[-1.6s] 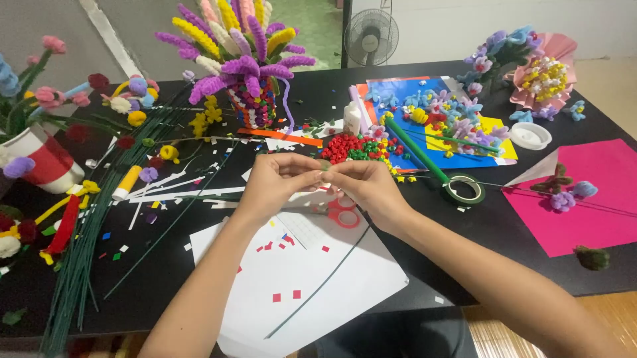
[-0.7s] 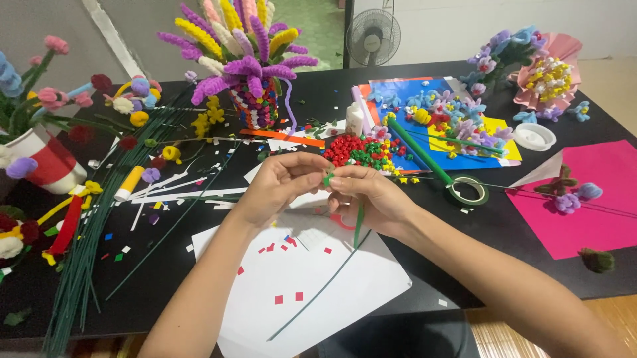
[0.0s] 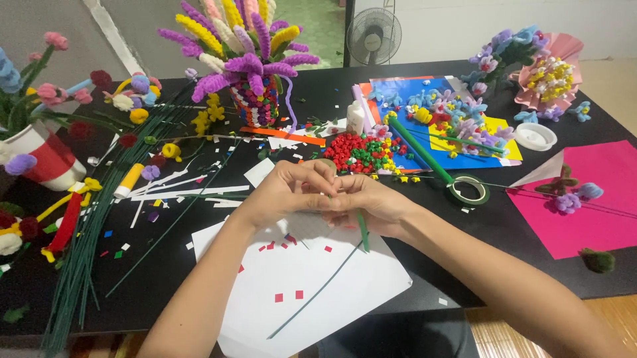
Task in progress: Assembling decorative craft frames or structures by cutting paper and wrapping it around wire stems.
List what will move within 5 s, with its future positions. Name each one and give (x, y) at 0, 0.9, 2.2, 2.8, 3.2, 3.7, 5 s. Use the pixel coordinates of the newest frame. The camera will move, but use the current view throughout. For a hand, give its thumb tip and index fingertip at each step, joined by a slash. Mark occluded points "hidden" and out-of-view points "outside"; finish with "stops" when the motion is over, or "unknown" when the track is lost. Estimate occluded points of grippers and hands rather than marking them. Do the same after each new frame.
green paper strip: (360, 221) (332, 168) (324, 172) (319, 173) (318, 175) (318, 176) (312, 172)
left hand: (337, 208)/(342, 188) (332, 179)/(331, 164) (327, 178)/(327, 173) (322, 175)/(320, 169) (320, 179)/(320, 174) (320, 177)/(324, 168) (331, 179)/(327, 173)
right hand: (327, 205)/(325, 199) (334, 173)/(330, 165) (327, 177)/(319, 165) (330, 178)/(324, 170) (329, 178)/(327, 172) (331, 177)/(327, 169) (333, 181)/(320, 166)

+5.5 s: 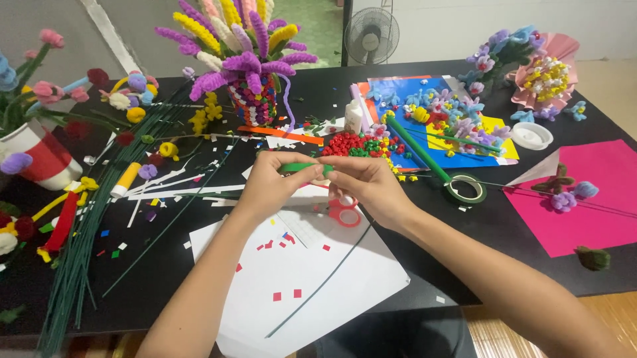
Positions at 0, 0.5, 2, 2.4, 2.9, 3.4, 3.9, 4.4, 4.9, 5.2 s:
left hand: (323, 168)/(325, 164) (324, 165)/(326, 159) (321, 167)/(327, 161) (325, 167)/(331, 165) (325, 172)/(330, 169) (329, 180)/(329, 176) (327, 177)/(329, 169) (325, 174)/(331, 167) (326, 172)/(331, 164) (330, 175)/(330, 169)
right hand: (331, 177)/(321, 156) (328, 174)/(322, 155) (331, 174)/(326, 161) (330, 174)/(323, 165) (332, 175)/(326, 168) (331, 179)/(315, 164) (332, 173)/(321, 163) stops

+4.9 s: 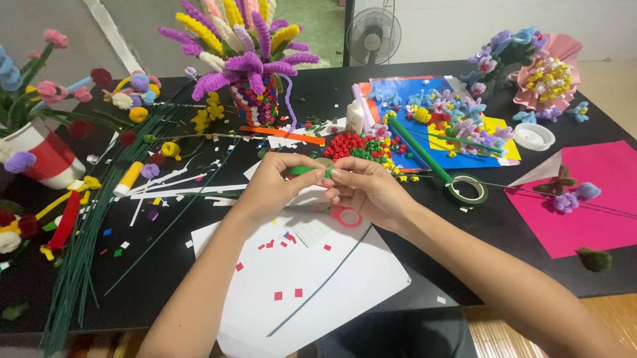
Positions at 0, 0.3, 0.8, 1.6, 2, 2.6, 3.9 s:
green paper strip: (316, 171) (314, 171) (313, 168) (315, 172) (324, 187) (318, 188) (314, 171)
left hand: (327, 173)/(333, 165) (332, 176)/(332, 170) (325, 174)/(326, 168) (327, 176)/(331, 176) (326, 193)/(328, 187) (331, 200)/(330, 193) (328, 180)/(328, 172)
right hand: (333, 173)/(329, 167) (332, 176)/(324, 169) (328, 179)/(321, 164) (329, 180)/(320, 168) (331, 193)/(318, 180) (331, 191)/(317, 163) (333, 179)/(319, 165)

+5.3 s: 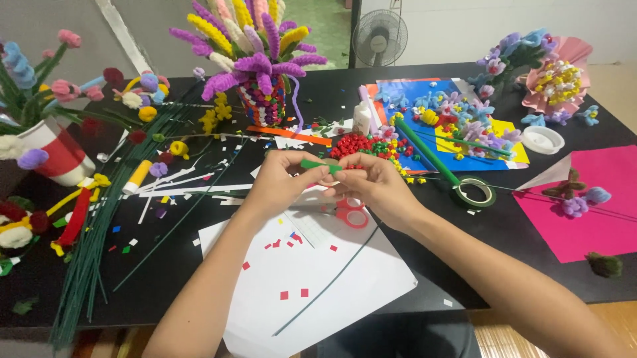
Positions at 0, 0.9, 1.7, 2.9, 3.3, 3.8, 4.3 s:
green paper strip: (323, 167) (325, 172) (333, 172) (334, 172) (333, 171) (332, 176) (332, 189)
left hand: (331, 171)/(334, 166) (335, 179)/(338, 178) (335, 181)/(334, 177) (333, 176)/(329, 174) (330, 173)/(331, 171) (329, 176)/(334, 178) (335, 190)/(341, 190)
right hand: (337, 176)/(330, 167) (341, 175)/(328, 167) (340, 175)/(330, 166) (340, 172)/(326, 166) (337, 178)/(328, 164) (336, 181)/(328, 173) (338, 191)/(331, 185)

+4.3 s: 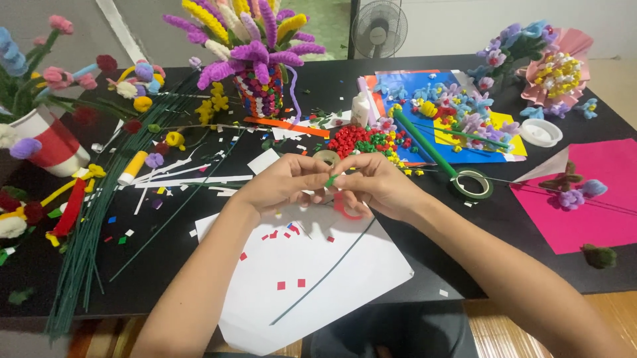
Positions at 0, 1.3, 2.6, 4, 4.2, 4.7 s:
green paper strip: (330, 181) (289, 124) (288, 129) (336, 166) stops
red-handled scissors: (347, 207) (327, 171) (326, 171) (343, 190) stops
left hand: (333, 182)/(339, 182) (286, 127)/(281, 122) (287, 133)/(279, 124) (332, 171)/(335, 156) (327, 169)/(332, 153) (324, 167)/(329, 148)
right hand: (336, 183)/(329, 177) (343, 189)/(337, 164) (333, 187)/(328, 166) (338, 164)/(337, 151) (338, 163)/(335, 154) (336, 169)/(331, 154)

